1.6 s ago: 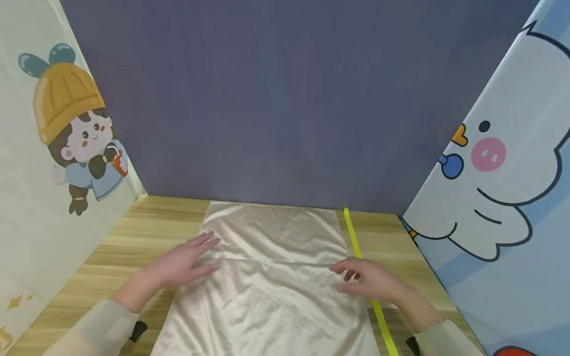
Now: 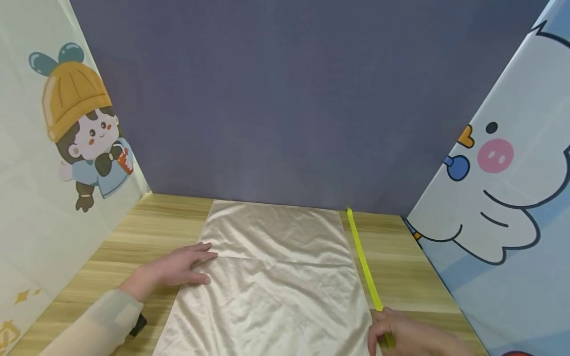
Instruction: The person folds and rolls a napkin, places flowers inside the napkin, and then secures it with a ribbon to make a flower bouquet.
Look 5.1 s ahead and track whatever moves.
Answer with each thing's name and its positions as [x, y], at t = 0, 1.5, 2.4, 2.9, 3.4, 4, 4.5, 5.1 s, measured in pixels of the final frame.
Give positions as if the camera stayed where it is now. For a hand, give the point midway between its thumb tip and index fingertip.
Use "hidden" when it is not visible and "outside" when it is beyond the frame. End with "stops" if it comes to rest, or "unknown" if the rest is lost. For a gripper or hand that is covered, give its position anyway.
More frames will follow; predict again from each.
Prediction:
beige satin napkin: [272, 278] [266, 277] [263, 275] [262, 274] [261, 273] [254, 268] [250, 266] [246, 264]
right hand: outside [351, 296] [334, 271] [330, 263] [320, 249] [293, 219] [271, 211] [259, 198]

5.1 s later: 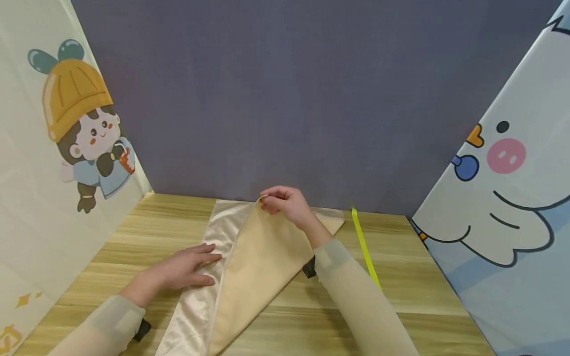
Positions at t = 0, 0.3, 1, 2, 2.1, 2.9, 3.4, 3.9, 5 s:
left hand: [217, 271] [216, 269] [207, 253] [209, 258] [208, 258] [202, 254] [204, 249] [216, 255] [213, 279]
right hand: [264, 198] [257, 192] [263, 195] [241, 197] [240, 197] [232, 204] [246, 211] [285, 222] [302, 236]

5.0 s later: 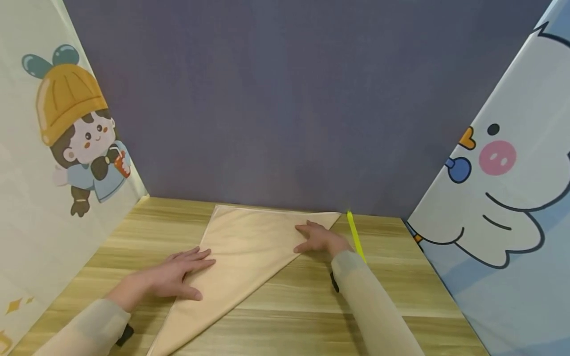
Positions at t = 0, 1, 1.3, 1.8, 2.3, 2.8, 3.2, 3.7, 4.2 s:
left hand: [208, 282] [186, 309] [186, 307] stops
right hand: [297, 239] [221, 321] [199, 342] [195, 325] [199, 312] [228, 292] [246, 278] unknown

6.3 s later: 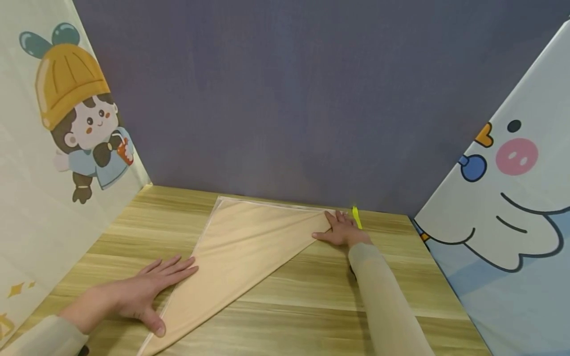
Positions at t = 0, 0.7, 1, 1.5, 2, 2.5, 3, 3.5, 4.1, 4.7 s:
left hand: [182, 298] [182, 299] [182, 299] [183, 301] [183, 300] [195, 272] [229, 219] [232, 220] stops

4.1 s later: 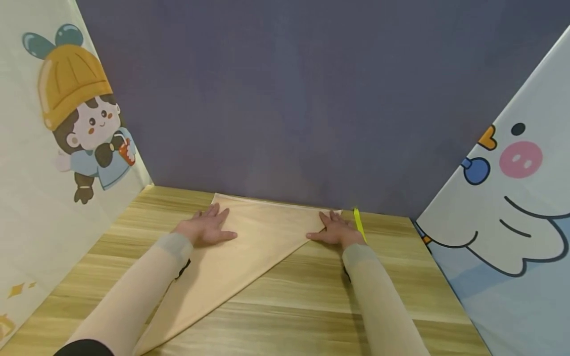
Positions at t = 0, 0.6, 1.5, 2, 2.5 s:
left hand: [231, 221] [236, 221] [239, 219] [222, 236] [190, 288]
right hand: [317, 224] [324, 224] [327, 222] [300, 233] [249, 290]

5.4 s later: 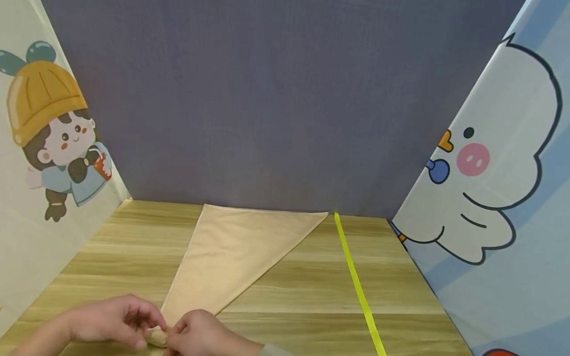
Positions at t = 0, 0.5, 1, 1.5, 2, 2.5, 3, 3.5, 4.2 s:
left hand: [151, 339] [159, 331] [160, 334] [157, 338] [162, 329] [165, 327] [163, 333] [167, 326] [171, 319]
right hand: [168, 353] [170, 351] [165, 349] [166, 351] [165, 349] [173, 344] [172, 350] [177, 350] [189, 336]

